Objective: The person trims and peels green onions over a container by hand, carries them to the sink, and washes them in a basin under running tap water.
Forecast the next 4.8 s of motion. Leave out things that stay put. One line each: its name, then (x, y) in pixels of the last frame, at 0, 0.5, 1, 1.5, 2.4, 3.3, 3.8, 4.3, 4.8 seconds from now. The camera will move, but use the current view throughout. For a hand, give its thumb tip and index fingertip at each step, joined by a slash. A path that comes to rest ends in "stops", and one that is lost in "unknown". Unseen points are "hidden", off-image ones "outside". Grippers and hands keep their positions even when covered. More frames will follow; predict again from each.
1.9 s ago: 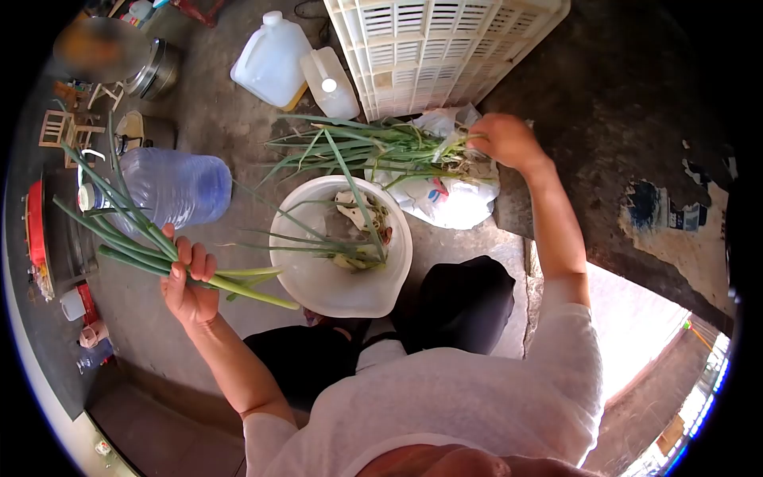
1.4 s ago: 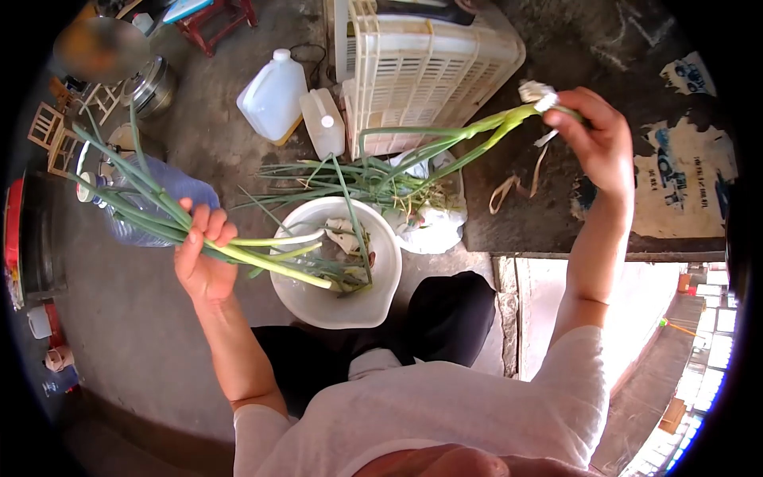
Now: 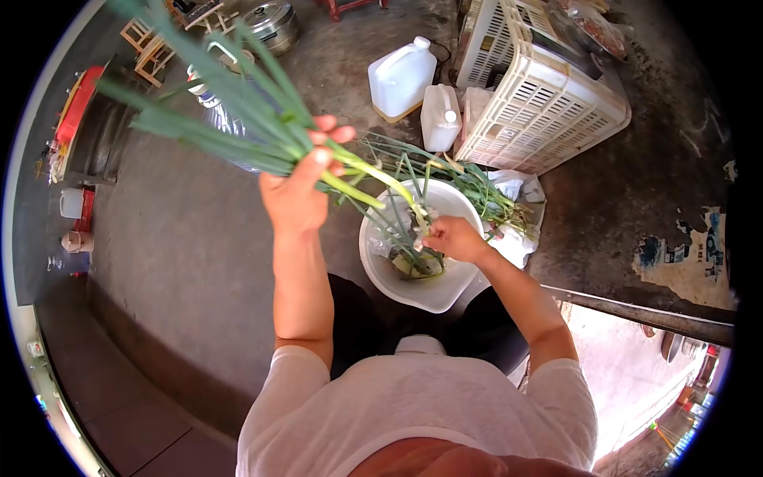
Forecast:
bunch of green onions: (280, 149) (276, 149) (278, 153) (283, 150) (304, 149) (332, 143) (337, 147) (277, 147) (234, 155)
single green onion: (340, 153) (339, 151) (337, 154) (341, 151) (361, 150) (388, 145) (390, 150) (339, 146) (305, 147)
left hand: (322, 151)/(317, 135) (316, 144)/(308, 128) (322, 151)/(314, 135) (324, 151)/(314, 133) (366, 165)/(362, 148) (386, 173)/(385, 153) (389, 173)/(388, 152) (326, 148)/(321, 131) (251, 138)/(246, 128)
right hand: (427, 244)/(434, 240) (411, 200)/(418, 167) (418, 177)/(414, 184) (416, 194)/(427, 188) (408, 174)/(404, 173) (420, 168)/(428, 168) (425, 156)/(432, 156) (437, 196)/(430, 194) (443, 237)/(440, 233)

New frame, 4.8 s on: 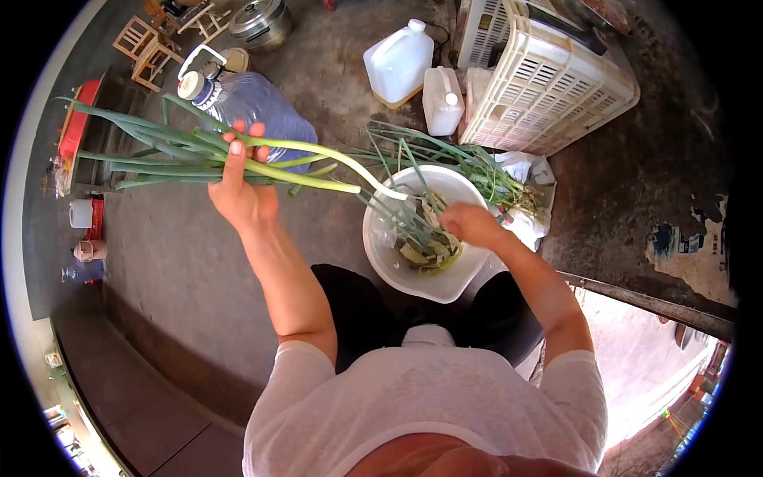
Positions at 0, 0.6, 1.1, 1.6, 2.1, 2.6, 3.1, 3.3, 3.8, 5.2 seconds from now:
bunch of green onions: (221, 161) (230, 157) (240, 153) (348, 165) (351, 138) (69, 223) hidden hidden hidden hidden
single green onion: (292, 145) (308, 138) (308, 151) hidden hidden hidden hidden hidden hidden hidden
left hand: (235, 142)/(230, 132) (246, 139)/(241, 131) (276, 140)/(266, 131) (383, 202)/(380, 193) (378, 175)/(379, 139) (75, 336)/(94, 253) unknown
right hand: (448, 226)/(445, 221) (419, 193)/(415, 178) (424, 229)/(421, 230) (433, 177)/(422, 194) (462, 48)/(426, 46) unknown

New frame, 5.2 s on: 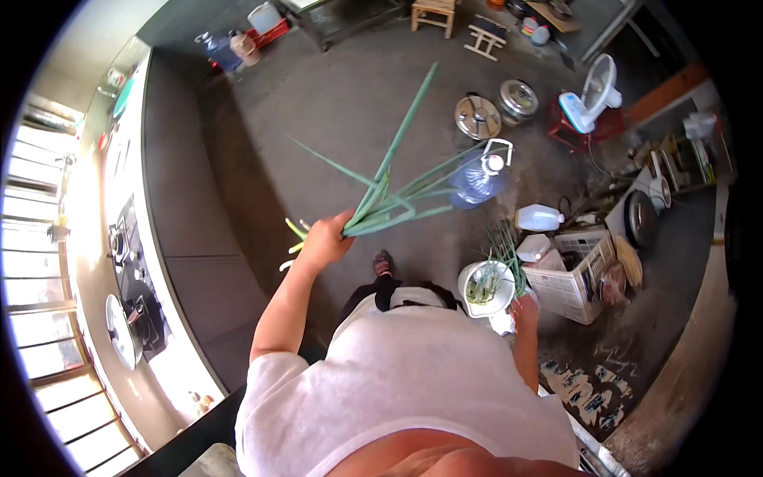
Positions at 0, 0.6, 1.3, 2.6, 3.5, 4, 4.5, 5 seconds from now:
bunch of green onions: (364, 215) (261, 144) (171, 177) (108, 113) (125, 111) stops
small brown ceramic pitcher: hidden hidden (114, 131) (114, 131) (114, 131) (115, 136) (108, 129) (79, 130)
left hand: (352, 234)/(358, 213) (262, 149)/(259, 143) (167, 138)/(162, 146) (105, 94)/(103, 96) (122, 97)/(125, 102) (120, 131)/(112, 140) (112, 124)/(104, 133) (82, 127)/(76, 134)
right hand: (520, 294)/(519, 291) (431, 127)/(429, 130) outside (132, 14)/(134, 18) (129, 65)/(126, 66) (127, 77)/(125, 79) stops

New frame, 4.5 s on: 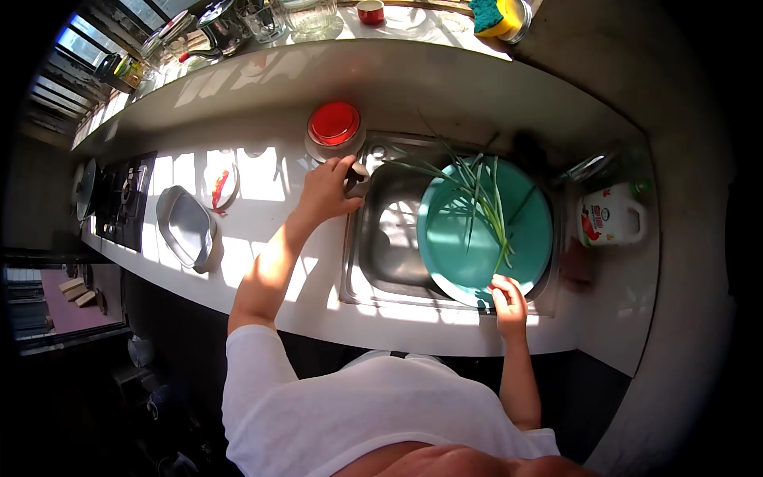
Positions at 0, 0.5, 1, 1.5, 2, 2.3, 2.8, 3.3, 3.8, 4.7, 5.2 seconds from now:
bunch of green onions: (483, 200) (483, 200) (483, 200) (483, 200) (479, 193) (507, 202) (507, 202) (507, 202) (507, 202) (457, 209) (467, 211)
small brown ceramic pitcher: (352, 175) (455, 22) (443, 20) (443, 20) (443, 20) (443, 20) (443, 20) hidden hidden hidden hidden
left hand: (355, 198)/(349, 155) (457, 40)/(448, 6) (395, 79)/(392, 42) (355, 162)/(333, 126) (452, 264)/(447, 230) (468, 257)/(461, 231) (475, 259)/(468, 241) (506, 233)/(497, 227) (482, 213)/(492, 218) (442, 230)/(443, 229) (443, 232)/(429, 225)
right hand: (496, 291)/(494, 283) (495, 299)/(493, 292) (495, 301)/(493, 293) (499, 286)/(505, 273) (460, 236)/(488, 218) (495, 234)/(502, 215) (577, 180)/(584, 168) (571, 179)/(570, 168) (517, 212)/(508, 213) (445, 242)/(465, 221) (456, 243)/(466, 219)

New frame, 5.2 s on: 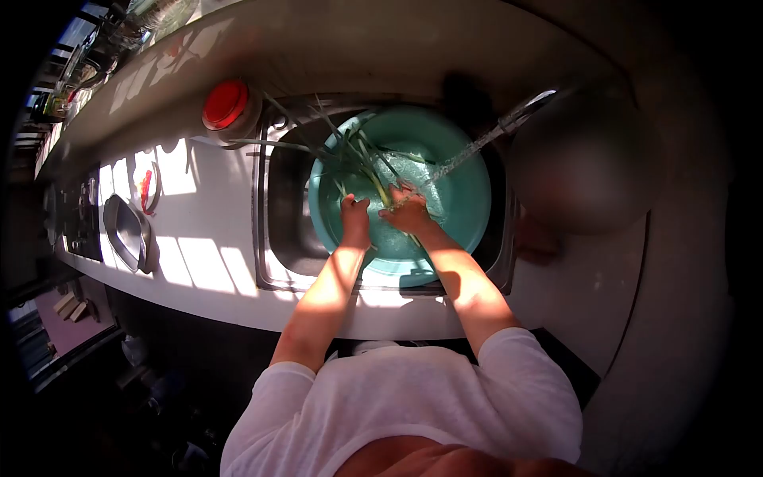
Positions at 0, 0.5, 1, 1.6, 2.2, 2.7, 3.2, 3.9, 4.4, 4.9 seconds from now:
bunch of green onions: (376, 179) (368, 182) (356, 195) (369, 204) (385, 174) (411, 178) (391, 194) (382, 208) (372, 197) (381, 203)
left hand: (367, 200)/(354, 192) (384, 205)/(386, 201) (418, 187)/(422, 197) (390, 168)/(394, 171) (397, 176)/(390, 180) (404, 195)/(403, 204) (401, 207)/(406, 214) (362, 216)/(359, 210) (347, 194)/(344, 189) (356, 196)/(356, 189)
right hand: (386, 210)/(397, 181) (398, 182)/(403, 182) (409, 207)/(403, 219) (416, 222)/(403, 222) (382, 216)/(397, 195) (405, 206)/(398, 206) (393, 209)/(396, 201) (390, 219)/(381, 183) (391, 223)/(401, 177) (447, 126)/(458, 107)

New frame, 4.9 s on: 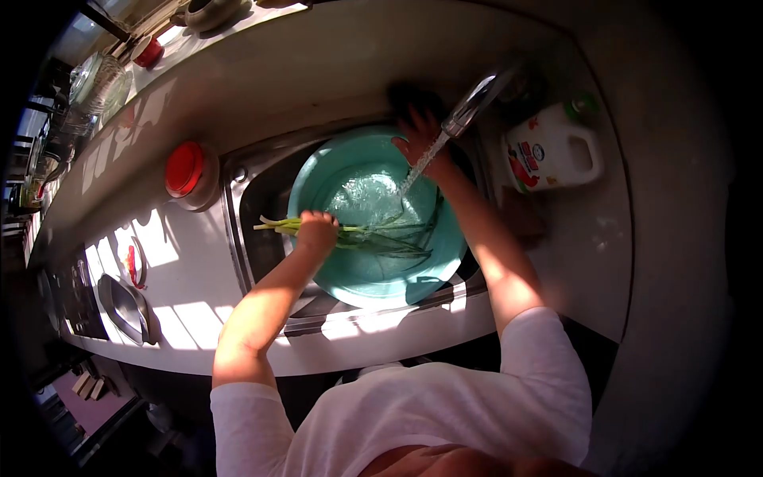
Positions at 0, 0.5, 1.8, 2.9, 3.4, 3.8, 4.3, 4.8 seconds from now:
bunch of green onions: (352, 234) (355, 227) (359, 247) (351, 240) (370, 191) (353, 230) (368, 231) (360, 234)
brown dishcloth: (525, 217) (525, 217) (443, 146) (257, 139) stops
left hand: (330, 229)/(329, 222) (332, 226)/(331, 222) (342, 251)/(340, 238) (368, 269)/(369, 253) (347, 232)/(333, 234) (339, 200)/(336, 201) (371, 224)/(362, 214) (363, 233)/(354, 222)
right hand: (401, 138)/(408, 116) (425, 96)/(445, 84) (446, 160)/(437, 142) (374, 211)/(371, 209) (362, 214)/(361, 186) (359, 249)/(355, 221) (358, 188)/(361, 185) (356, 191)/(357, 183)

